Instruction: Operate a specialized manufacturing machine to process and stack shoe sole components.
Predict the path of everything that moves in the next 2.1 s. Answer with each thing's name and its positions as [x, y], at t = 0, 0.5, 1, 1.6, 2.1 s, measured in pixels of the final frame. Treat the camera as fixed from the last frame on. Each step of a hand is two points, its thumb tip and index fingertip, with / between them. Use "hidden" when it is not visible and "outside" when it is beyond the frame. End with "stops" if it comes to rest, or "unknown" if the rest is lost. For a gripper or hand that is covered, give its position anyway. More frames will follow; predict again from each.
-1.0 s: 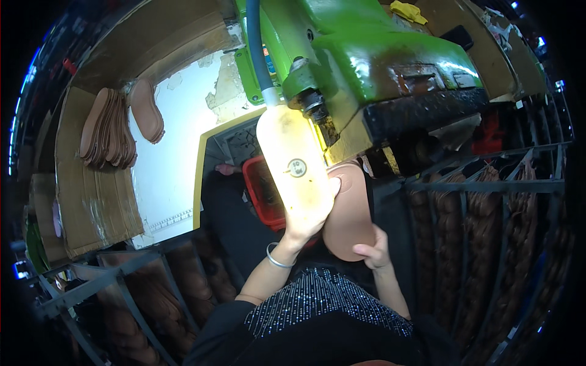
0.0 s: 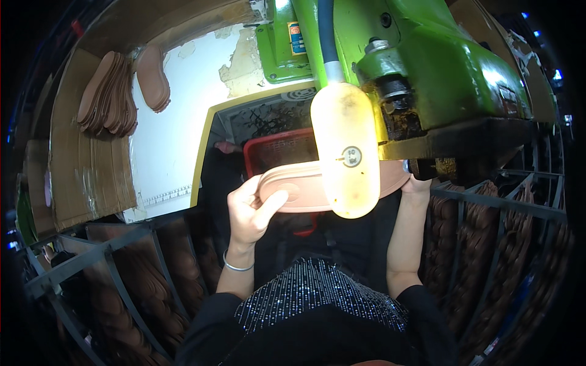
stack of tan shoe soles: [320, 186] [307, 196] [317, 181] [320, 179] [309, 188]
left hand: [283, 197]/[280, 176] [256, 219]/[250, 204] [276, 180]/[277, 164] [306, 175]/[294, 155] [290, 199]/[271, 168]
right hand: [415, 152]/[409, 136] [363, 168]/[371, 140] [400, 152]/[402, 136] [405, 159]/[409, 136] [360, 168]/[370, 142]

